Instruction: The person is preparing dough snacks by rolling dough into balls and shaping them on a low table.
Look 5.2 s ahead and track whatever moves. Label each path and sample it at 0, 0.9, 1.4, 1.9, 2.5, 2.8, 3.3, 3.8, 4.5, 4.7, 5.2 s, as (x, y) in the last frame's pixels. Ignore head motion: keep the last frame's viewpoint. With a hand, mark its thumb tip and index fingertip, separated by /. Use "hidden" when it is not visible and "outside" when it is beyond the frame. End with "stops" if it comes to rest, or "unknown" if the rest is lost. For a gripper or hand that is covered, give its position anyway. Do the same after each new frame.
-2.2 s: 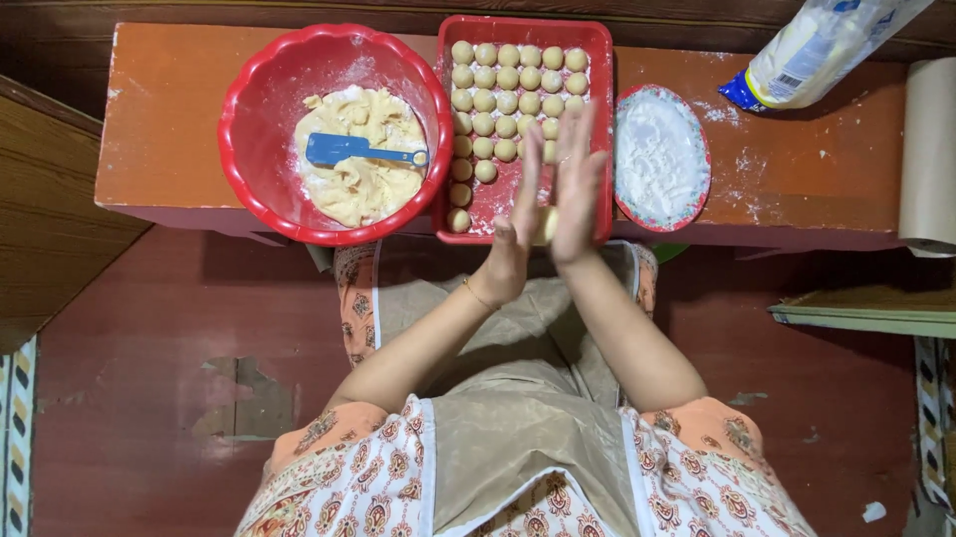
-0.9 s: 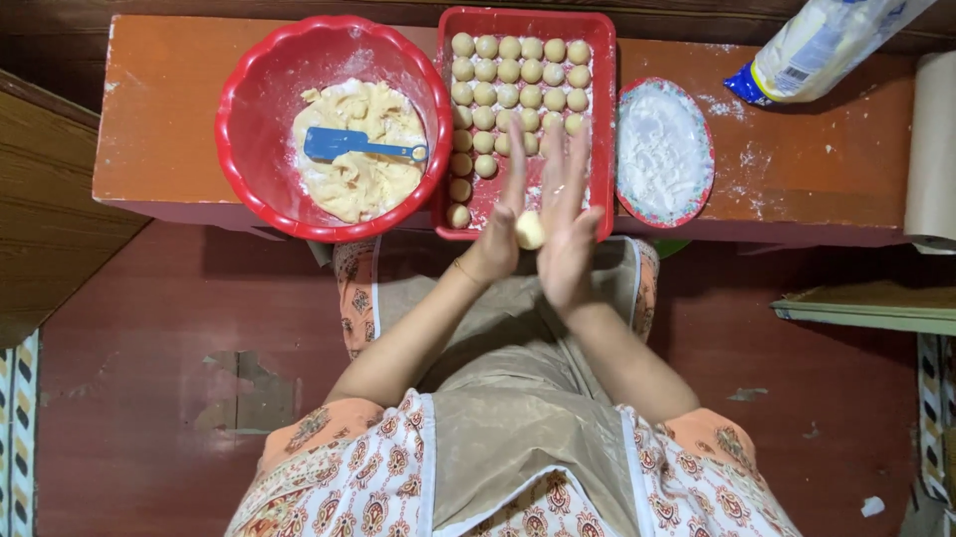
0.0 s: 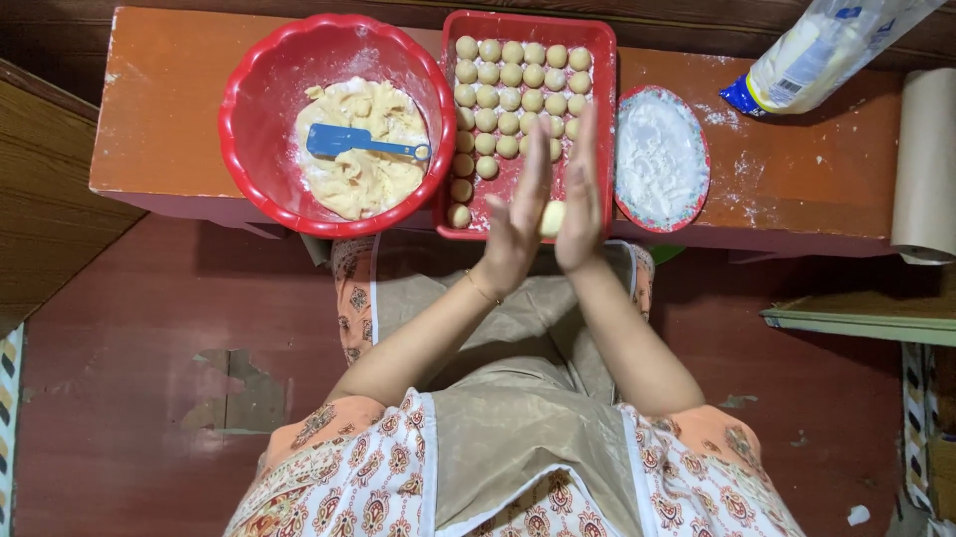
small dough ball: (551, 219) (532, 231) (560, 216) (545, 204) (547, 220) (534, 218) (585, 230) (574, 225) (560, 219) (532, 224) (559, 222)
left hand: (493, 191)/(529, 117) (487, 159)/(517, 93) (537, 203)/(554, 135) (497, 173)/(527, 105) (531, 181)/(522, 114) (525, 169)/(508, 111) (577, 226)/(589, 156) (547, 203)/(535, 119) (531, 206)/(531, 152) (534, 199)/(532, 139) (550, 214)/(550, 165)
right hand: (577, 170)/(596, 108) (548, 227)/(550, 155) (593, 163)/(599, 106) (558, 171)/(556, 132) (576, 168)/(547, 132) (574, 190)/(534, 152) (627, 160)/(608, 115) (540, 220)/(525, 200) (564, 166)/(566, 123) (555, 210)/(537, 167) (587, 172)/(594, 108)

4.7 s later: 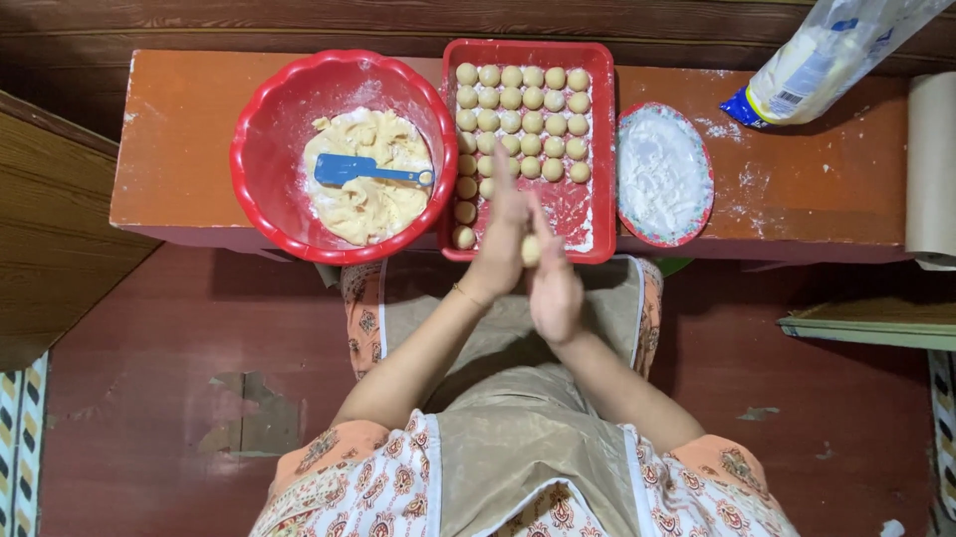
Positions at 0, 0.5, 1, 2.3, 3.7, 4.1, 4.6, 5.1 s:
small dough ball: (532, 251) (558, 247) (528, 240) (524, 256) (537, 244) stops
left hand: (532, 228)/(529, 168) (550, 239)/(549, 191) (510, 207)/(508, 151) (511, 199)/(488, 150) (519, 220)/(520, 171) (529, 224)/(525, 181) (516, 198)/(504, 150) (535, 220)/(522, 173)
right hand: (554, 237)/(536, 194) (582, 200)/(587, 138) (547, 238)/(549, 181) (534, 244)/(520, 202) (549, 208)/(551, 166) (543, 211)/(543, 177) (526, 245)/(522, 208) (562, 205)/(559, 159)

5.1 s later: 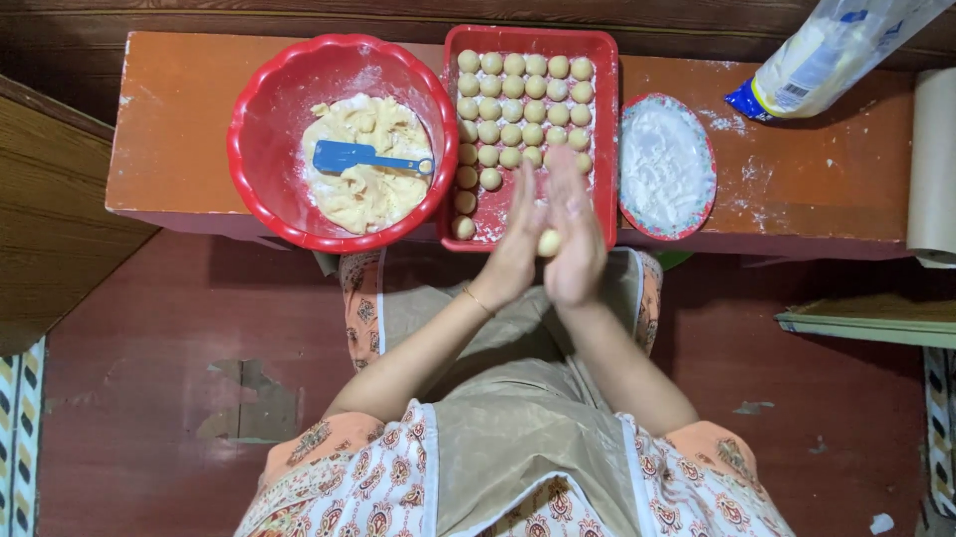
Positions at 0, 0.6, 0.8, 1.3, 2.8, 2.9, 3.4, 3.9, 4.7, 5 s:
small dough ball: (548, 242) (537, 241) (563, 249) hidden (539, 255) (534, 253) (509, 254) (510, 240) (540, 263) (533, 252)
left hand: (541, 214)/(529, 166) (538, 198)/(529, 140) (574, 245)/(561, 182) (598, 288)/(614, 225) (524, 195)/(571, 177) (522, 190)/(568, 173) (480, 191)/(547, 169) (483, 189)/(524, 161) (506, 195)/(559, 234) (482, 190)/(564, 180)
right hand: (570, 199)/(568, 152) (548, 228)/(536, 198) (615, 198)/(592, 139) (600, 186)/(569, 162) (587, 242)/(559, 165) (581, 244)/(553, 170) (506, 274)/(525, 234) (510, 289)/(531, 242) (539, 293)/(527, 246) (535, 288)/(532, 234)

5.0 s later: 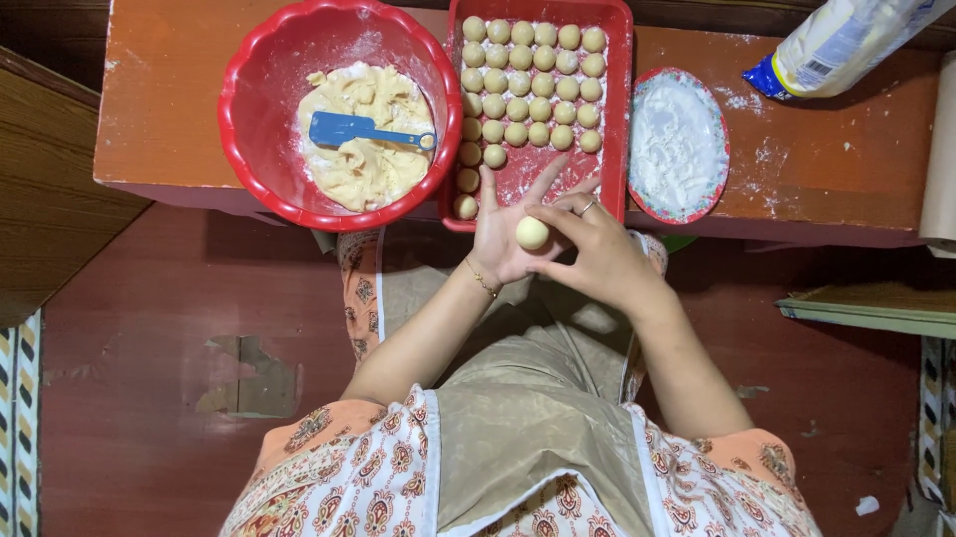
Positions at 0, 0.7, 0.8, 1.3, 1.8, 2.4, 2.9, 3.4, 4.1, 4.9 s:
small dough ball: (532, 233) (516, 230) (517, 219) (493, 178) (484, 181) stops
blue spatula: (363, 133) (363, 133) (363, 133) (363, 133) (363, 133) (363, 133) (363, 133) (363, 133) (372, 110) (398, 100)
left hand: (480, 165)/(566, 155) (458, 185)/(489, 186) (447, 185)/(479, 184) (409, 226)/(421, 227) (412, 224)/(421, 227) (415, 226)/(427, 223) (416, 226)/(428, 226) (406, 216)/(398, 206) (371, 194)/(364, 164) (363, 153)/(364, 145)
right hand: (533, 270)/(531, 213) (514, 247)/(510, 211) (515, 231)/(511, 201) (483, 191)/(489, 165) (485, 196)/(490, 167) (494, 196)/(500, 161) (498, 198)/(505, 170) (470, 140)/(469, 137) (389, 137)/(395, 119) (423, 128)/(417, 112)

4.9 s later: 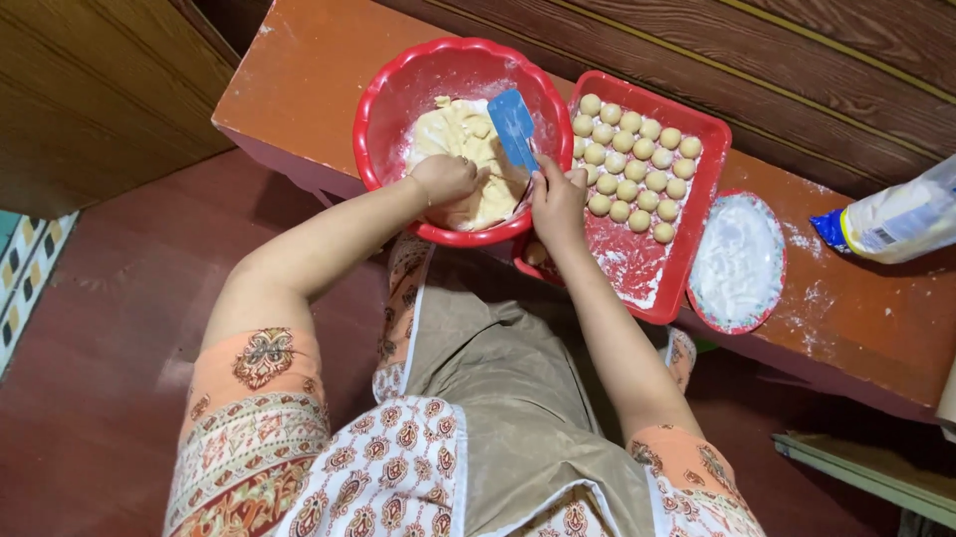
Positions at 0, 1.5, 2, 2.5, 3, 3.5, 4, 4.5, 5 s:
blue spatula: (520, 145) (481, 181) (466, 184) (468, 170) stops
small piece of dough: hidden (444, 162) (487, 182) (544, 209) (608, 252) (644, 282) (633, 289) (644, 303) (650, 298)
left hand: (470, 178)/(472, 172) (453, 169)/(451, 160) (445, 136)/(448, 131) (554, 226)/(548, 191) (598, 248)/(605, 239) (651, 267)/(664, 257) (631, 227)/(656, 225) (641, 253)/(656, 225) (604, 238)/(641, 187)
right hand: (535, 176)/(534, 160) (501, 190)/(492, 188) (482, 185)/(474, 182) (551, 207)/(549, 192) (603, 294)/(614, 258) (671, 249)/(654, 224) (653, 285)/(661, 243) (689, 284)/(704, 226) (682, 280)/(706, 225)

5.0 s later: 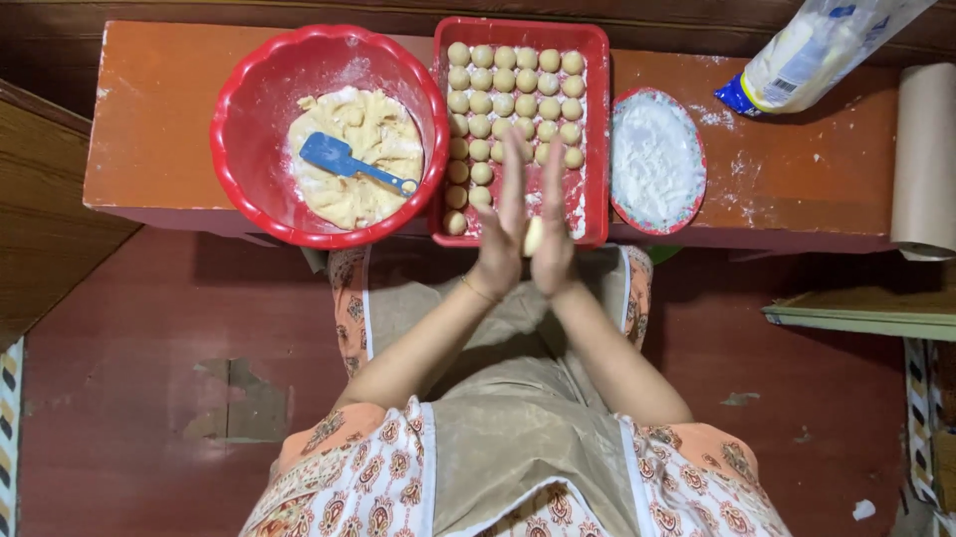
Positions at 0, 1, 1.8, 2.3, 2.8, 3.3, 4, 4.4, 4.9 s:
small piece of dough: (533, 236) (532, 215) (530, 217) (578, 217) (607, 176) (603, 172) (628, 153) (693, 143) (706, 151)
left hand: (462, 193)/(493, 127) (536, 213)/(536, 199) (531, 217)/(520, 193) (577, 215)/(568, 194) (612, 170)/(610, 173) (605, 159)/(612, 163) (639, 147)/(633, 143) (673, 125)/(658, 107) (634, 161)/(653, 146)
right hand: (554, 208)/(560, 143) (577, 181)/(582, 153) (540, 203)/(542, 190) (591, 213)/(600, 201) (630, 189)/(636, 168) (673, 157)/(683, 140) (676, 149)/(675, 139) (692, 148)/(695, 145) (705, 157)/(709, 155)

